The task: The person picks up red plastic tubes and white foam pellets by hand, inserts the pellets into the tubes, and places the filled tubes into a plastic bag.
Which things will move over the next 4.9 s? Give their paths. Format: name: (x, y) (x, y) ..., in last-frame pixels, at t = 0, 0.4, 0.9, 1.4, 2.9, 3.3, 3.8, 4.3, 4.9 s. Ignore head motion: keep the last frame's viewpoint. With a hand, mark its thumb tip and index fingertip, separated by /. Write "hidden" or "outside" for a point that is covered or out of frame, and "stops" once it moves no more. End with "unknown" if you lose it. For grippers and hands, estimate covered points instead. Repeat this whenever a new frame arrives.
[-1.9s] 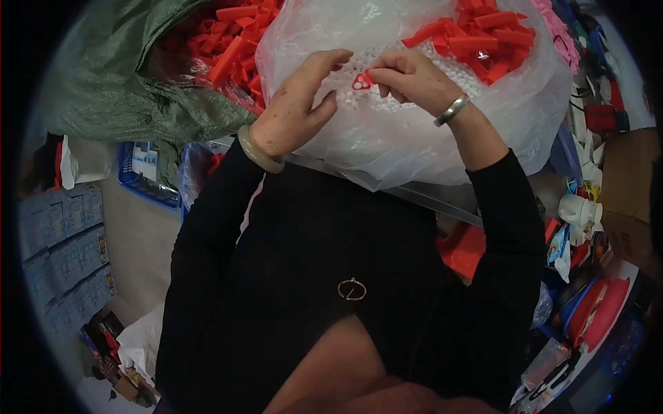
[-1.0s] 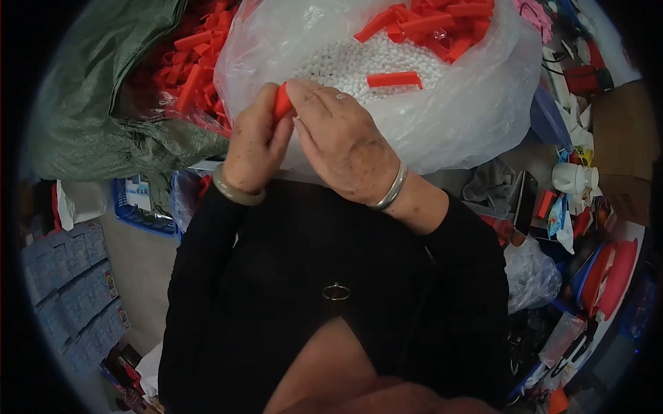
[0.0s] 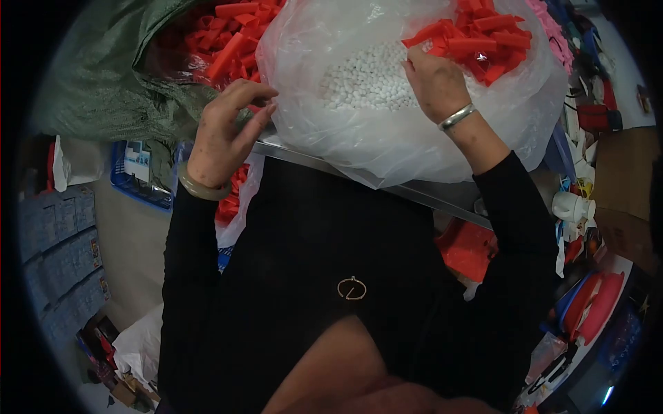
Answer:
red plastic tube: (417, 89) (402, 84) (375, 78) (382, 75) hidden hidden hidden hidden hidden
red plastic tube: (471, 46) (471, 46) (471, 46) (471, 46) (471, 46) (462, 48) (467, 66) (477, 74) (463, 63)
clear plastic bag of white pellets: (410, 93) (410, 93) (410, 93) (410, 93) (410, 93) (409, 89) (427, 79) (419, 73) (421, 75)
left hand: (268, 110)/(272, 93) (262, 104)/(267, 88) (339, 96)/(344, 73) (382, 93)/(375, 84) (253, 114)/(255, 101) (316, 142)/(334, 114) (340, 45)/(362, 39) (311, 80)/(336, 66) (423, 133)/(433, 122)
right hand: (404, 67)/(413, 67) (335, 87)/(335, 88) (384, 61)/(379, 72) (397, 76)/(394, 62) (475, 54)/(490, 46) (480, 55)/(489, 47) (492, 70)/(493, 62) (501, 62)/(506, 53) (477, 83)/(477, 68)

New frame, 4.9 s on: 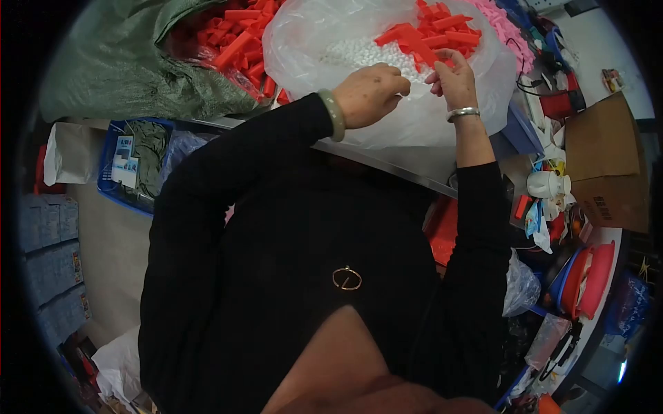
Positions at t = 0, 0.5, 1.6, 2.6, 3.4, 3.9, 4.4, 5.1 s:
red plastic tube: (421, 48) (455, 75) (461, 84) hidden (383, 55) (385, 51) (384, 46) hidden
clear plastic bag of white pellets: (390, 68) (389, 70) (400, 73) (388, 82) stops
left hand: (393, 102)/(400, 92) (396, 111)/(401, 105) (384, 52)/(378, 39) (367, 126)/(376, 97) (375, 85)/(380, 68) (379, 81)/(378, 76) (373, 80)/(377, 67) (188, 112)/(185, 92)
right hand: (435, 65)/(434, 55) (446, 92)/(444, 91) (449, 92)/(447, 89) (384, 80)/(381, 85) (393, 68)/(388, 68) (399, 70)/(395, 62) (382, 88)/(385, 51) (414, 70)/(419, 67)

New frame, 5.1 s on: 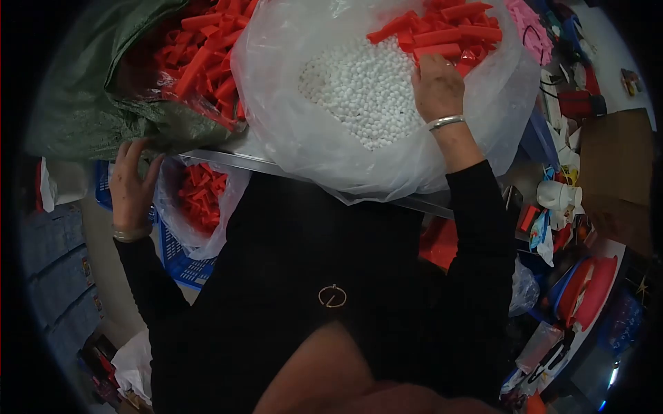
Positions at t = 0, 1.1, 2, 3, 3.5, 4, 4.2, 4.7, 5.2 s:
red plastic tube: hidden (352, 72) (356, 89) (217, 100) hidden hidden hidden hidden hidden
red plastic tube: (437, 51) (437, 51) (437, 51) (437, 51) (411, 62) (322, 76) (338, 69) (370, 88) (271, 86)
left hand: (155, 158)/(146, 137) (336, 92)/(349, 50) (337, 98)/(348, 63) (218, 122)/(212, 97) (162, 120)/(159, 103) (215, 80)/(217, 69) (286, 85)/(291, 58) (371, 107)/(366, 92) (266, 110)/(265, 82)
right hand: (417, 72)/(423, 69) (376, 64)/(367, 70) (364, 83)/(361, 93) (383, 66)/(379, 38) (420, 65)/(418, 63) (327, 69)/(328, 81) (355, 65)/(356, 82) (389, 85)/(390, 69) (346, 103)/(344, 58)

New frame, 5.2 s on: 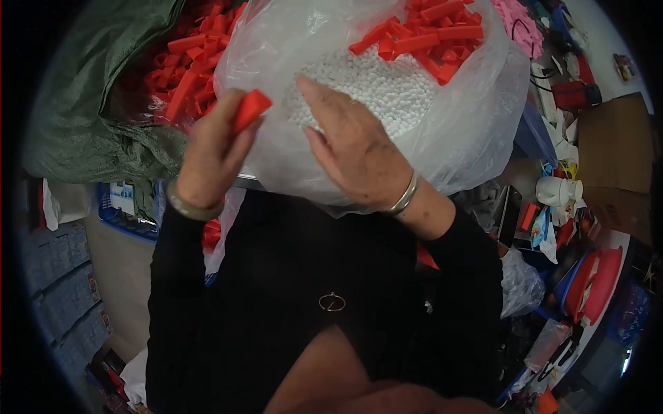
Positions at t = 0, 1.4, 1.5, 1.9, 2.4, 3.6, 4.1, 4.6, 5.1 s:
red plastic tube: (386, 48) hidden hidden (324, 83) (345, 105) hidden hidden hidden hidden
red plastic tube: hidden hidden hidden (353, 60) (353, 60) (359, 78) (377, 73) stops
red plastic tube: hidden hidden hidden hidden hidden hidden (371, 49) (346, 65) (319, 86)
left hand: (249, 132)/(247, 105) (192, 136)/(190, 120) (193, 134)/(191, 118) (260, 112)/(262, 87) (350, 129)/(351, 102) (169, 139)/(164, 129) (298, 133)/(298, 126) (314, 151)/(305, 142) (304, 112)/(286, 68)
right hand: (325, 119)/(318, 75) (391, 76)/(392, 75) (352, 74)/(355, 75) (333, 75)/(333, 89) (366, 93)/(367, 84) (380, 56)/(376, 51) (371, 42)/(367, 34) (350, 64)/(348, 63) (334, 67)/(329, 72)

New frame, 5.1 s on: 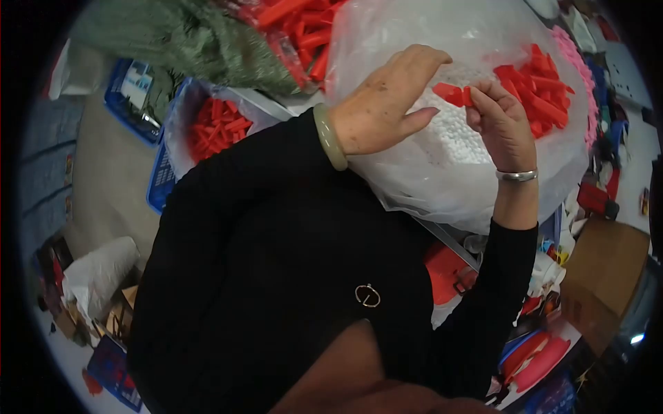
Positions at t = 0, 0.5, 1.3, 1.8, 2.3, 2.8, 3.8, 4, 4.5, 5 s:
red plastic tube: (520, 132) (520, 132) (504, 117) (478, 102) (439, 83) (473, 124) (451, 114) (344, 85) hidden hidden
red plastic tube: (451, 94) (462, 118) hidden hidden hidden hidden hidden hidden hidden hidden
red plastic tube: hidden hidden hidden hidden (509, 94) (509, 94) (509, 94) (509, 94) (467, 93) (413, 96)
left hand: (435, 113)/(450, 66) (453, 133)/(457, 122) (215, 107)/(217, 77) (315, 70)/(322, 50) (375, 70)/(388, 53) (465, 138)/(474, 125) (434, 122)/(450, 102) (329, 106)/(338, 76) (267, 70)/(267, 49) (327, 53)/(335, 41)
right hand: (477, 90)/(466, 89) (477, 140)/(486, 119) (474, 116)/(479, 118) (480, 105)/(479, 105) (453, 82)/(441, 86) (496, 125)/(488, 125) (455, 143)/(486, 114) (483, 115)/(491, 94) (480, 92)/(477, 91) (422, 91)/(413, 97)

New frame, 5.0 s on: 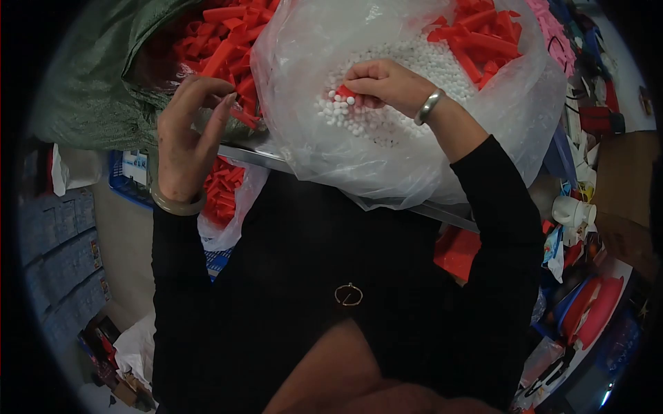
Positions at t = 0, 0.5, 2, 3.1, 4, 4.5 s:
red plastic tube: (345, 93) (401, 86) (258, 99) hidden hidden hidden
red plastic tube: hidden hidden hidden (354, 102) (415, 97) (390, 97)
left hand: (231, 99)/(231, 87) (371, 107)/(389, 66) (264, 120)/(261, 92) (260, 98)/(264, 84) (363, 107)/(383, 71) (390, 113)/(393, 96)
right hand: (346, 85)/(344, 94) (410, 76)/(408, 85) (395, 69)/(390, 43) (352, 100)/(349, 104) (397, 107)/(402, 104) (410, 90)/(405, 89)

